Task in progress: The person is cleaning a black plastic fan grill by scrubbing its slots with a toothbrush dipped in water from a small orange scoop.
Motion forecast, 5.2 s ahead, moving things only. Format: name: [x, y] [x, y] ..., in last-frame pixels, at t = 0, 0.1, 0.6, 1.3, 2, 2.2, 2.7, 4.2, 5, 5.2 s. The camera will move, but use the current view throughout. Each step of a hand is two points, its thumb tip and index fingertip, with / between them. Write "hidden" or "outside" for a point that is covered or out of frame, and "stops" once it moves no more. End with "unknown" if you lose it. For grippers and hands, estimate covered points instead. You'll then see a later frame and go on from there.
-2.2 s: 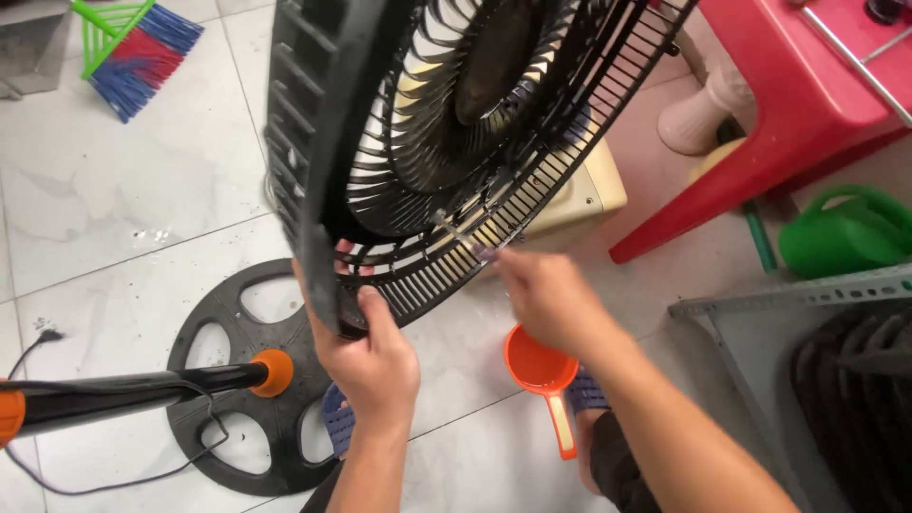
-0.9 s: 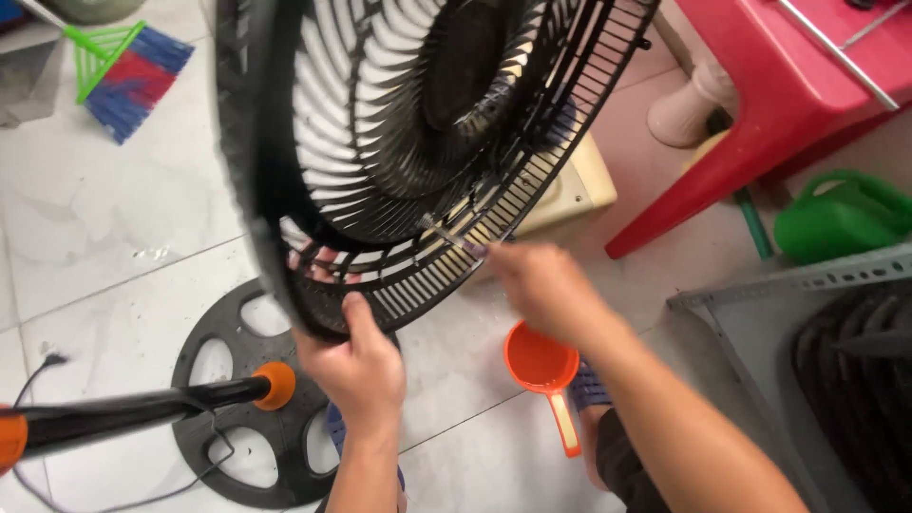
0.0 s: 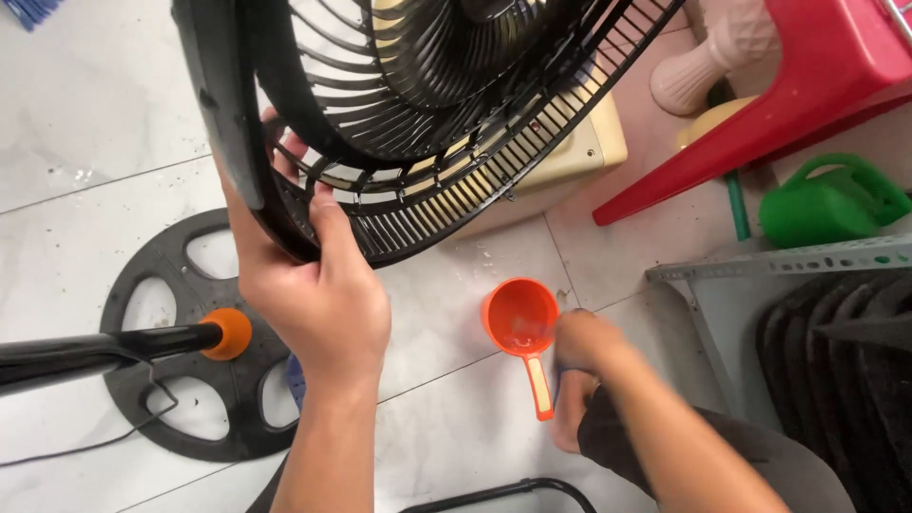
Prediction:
black plastic fan grill: [435, 57] [435, 42] [448, 8] outside outside outside outside [461, 13] outside outside
purple and white toothbrush: [549, 331] [583, 276] [498, 174] [490, 184] [479, 174] [510, 165] [485, 200] [562, 289] [512, 184] [520, 160]
left hand: [312, 191]/[255, 130] [319, 191]/[235, 133] [318, 216]/[233, 142] [388, 204]/[331, 144] unknown
right hand: [574, 345]/[558, 342] [588, 281]/[565, 276] [529, 189]/[520, 196] [507, 208]/[502, 187] [510, 206]/[501, 205] [536, 189]/[531, 188] [525, 218]/[506, 204] [588, 291]/[580, 309] [538, 189]/[537, 213] [538, 188]/[537, 196]

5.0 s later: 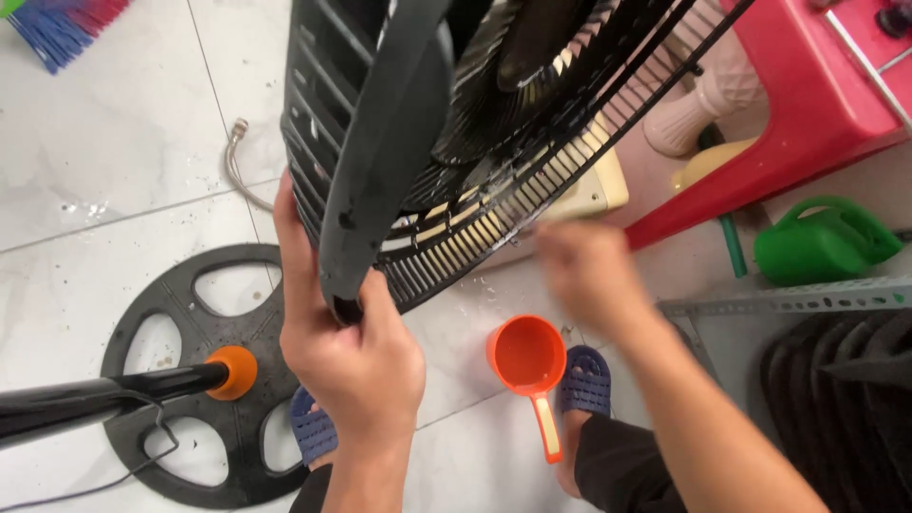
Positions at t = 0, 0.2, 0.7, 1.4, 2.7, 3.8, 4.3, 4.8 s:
black plastic fan grill: [484, 71] [490, 69] [535, 40] [605, 72] [631, 111] [670, 15] [620, 10] [584, 7]
purple and white toothbrush: [522, 225] [530, 203] [505, 233] [530, 245] [575, 302] [551, 219] [511, 187] [517, 194]
left hand: [346, 262]/[276, 198] [340, 270]/[277, 205] [357, 270]/[288, 208] [374, 273]/[331, 213] [379, 299]/[366, 244] [412, 271]/[372, 221] unknown
right hand: [547, 230]/[546, 252] [547, 230]/[546, 237] [555, 254]/[529, 244] [547, 263]/[557, 294] [648, 350]/[612, 333] [578, 254]/[566, 228] [527, 236]/[518, 207] [536, 231]/[523, 233]

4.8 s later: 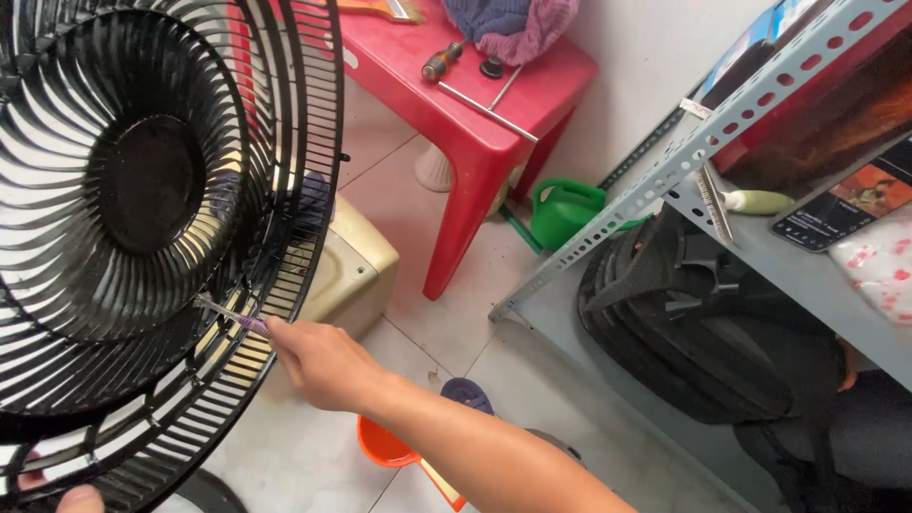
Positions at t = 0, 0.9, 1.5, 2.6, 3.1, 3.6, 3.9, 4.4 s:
black plastic fan grill: [150, 200] [138, 237] [103, 248] [182, 253] [188, 258] [173, 257] [150, 263] [47, 279]
purple and white toothbrush: [248, 322] [281, 294] [270, 354] [293, 386] [296, 395] [346, 388] [337, 335] [300, 346]
left hand: [108, 460]/[54, 424] [33, 485]/outside [10, 500]/outside outside [38, 509]/outside outside outside outside
right hand: [281, 344]/[276, 349] [315, 309]/[302, 295] [299, 359]/[316, 369] [318, 387]/[298, 404] [319, 400]/[293, 424] [369, 403]/[370, 412] [348, 349]/[344, 363] [302, 356]/[293, 362]

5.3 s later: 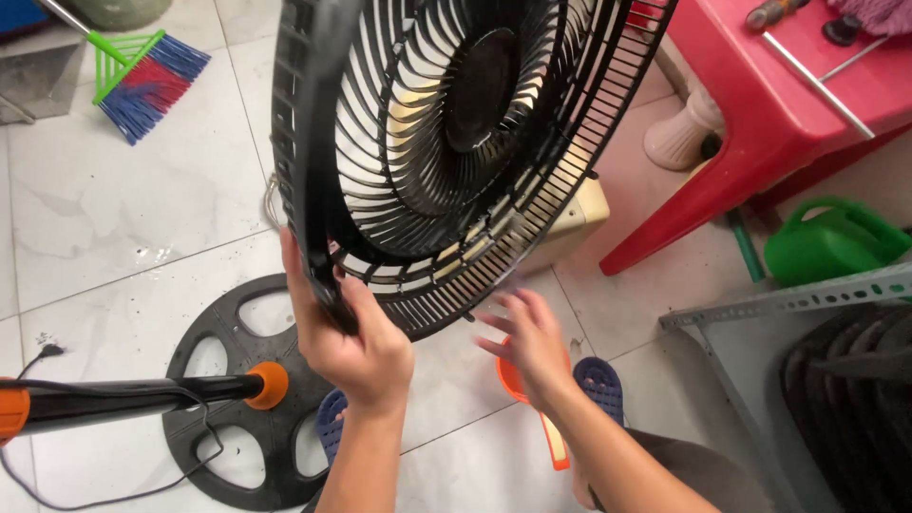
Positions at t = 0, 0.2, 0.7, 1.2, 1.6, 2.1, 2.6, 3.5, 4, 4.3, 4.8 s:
black plastic fan grill: [463, 107] [460, 105] [543, 96] [538, 76] [567, 96] [536, 93] [637, 162] [551, 124] [537, 125] [529, 108] [481, 124]
purple and white toothbrush: [513, 271] [563, 364] [541, 381] [549, 283] [512, 280] [480, 282] [496, 288] [476, 275] [479, 283] [503, 251] [490, 250]
left hand: [339, 277]/[287, 247] [340, 261]/[294, 230] [367, 298]/[359, 236] [360, 276]/[356, 237] [372, 277]/[372, 238] [354, 270]/[341, 229] [368, 284]/[342, 229] [344, 270]/[317, 231] [338, 265]/[313, 228] [344, 268]/[312, 232] [382, 293]/[326, 248]
right hand: [509, 295]/[506, 289] [569, 377]/[555, 399] [561, 399]/[550, 394] [574, 308]/[562, 295] [528, 296]/[520, 277] [498, 300]/[487, 286] [490, 291]/[497, 316] [499, 296]/[489, 281] [506, 306]/[491, 289] [522, 279]/[518, 261] [507, 273]/[496, 255]

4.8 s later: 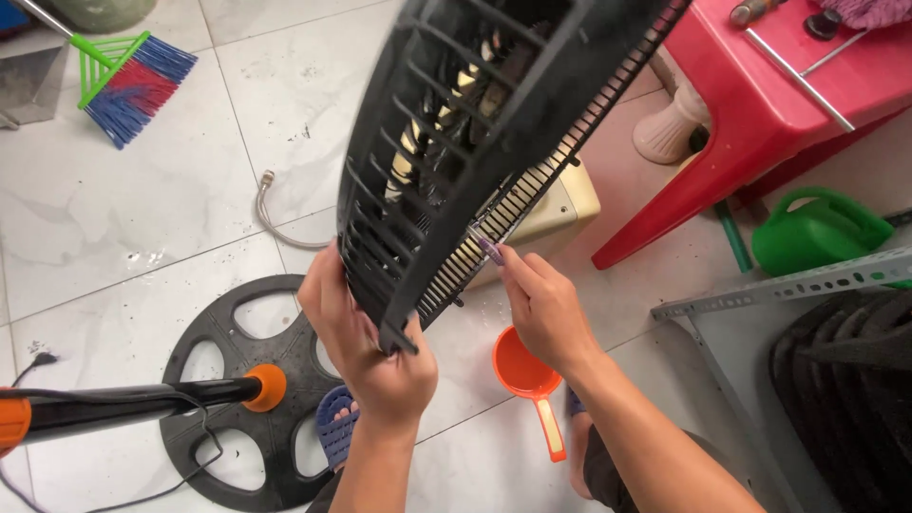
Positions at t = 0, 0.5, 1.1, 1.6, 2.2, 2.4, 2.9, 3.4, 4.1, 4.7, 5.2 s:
black plastic fan grill: [484, 128] [502, 151] [327, 401] [420, 427] [445, 412] [445, 406] [435, 412] [421, 379] [418, 391] [419, 386] [422, 377]
purple and white toothbrush: [490, 249] [443, 353] [383, 486] outside [421, 491] [417, 489] [412, 487] [430, 455] [393, 484] [384, 495] [390, 481]
left hand: [388, 296]/[333, 252] [425, 330]/[327, 248] outside outside outside/[349, 442] outside/[348, 432] [419, 464]/[376, 389] [358, 458]/[360, 402] [361, 448]/[362, 395] [361, 452]/[361, 395] [343, 455]/[343, 402]
right hand: [507, 272]/[496, 254] [484, 285]/[499, 308] [414, 504]/[401, 490] outside [439, 502]/[434, 501] [432, 494]/[437, 501] [429, 499]/[427, 492] [445, 472]/[442, 464] [410, 502]/[397, 490] [400, 509]/[387, 495] [408, 496]/outside

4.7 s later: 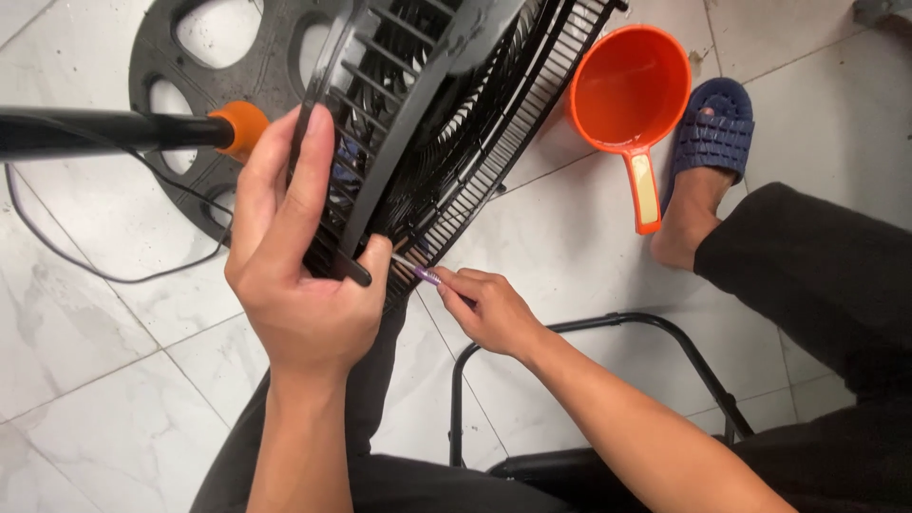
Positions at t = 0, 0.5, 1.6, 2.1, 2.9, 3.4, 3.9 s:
black plastic fan grill: [449, 107] [455, 89] [437, 103] [479, 127] [492, 142] [455, 107] [462, 108]
purple and white toothbrush: [422, 272] [429, 256] [421, 285] [435, 286] [435, 325] [417, 283] [421, 264]
left hand: [355, 229]/[320, 121] [327, 235]/[292, 140] [348, 228]/[312, 128] [429, 120]/outside [389, 262]/[329, 164] [339, 245]/[294, 138] [354, 240]/[308, 132]
right hand: [443, 288]/[426, 273] [453, 273]/[467, 289] [437, 297]/[422, 295] [456, 301]/[441, 283] [453, 341]/[437, 315] [440, 298]/[415, 281] [442, 274]/[424, 263]

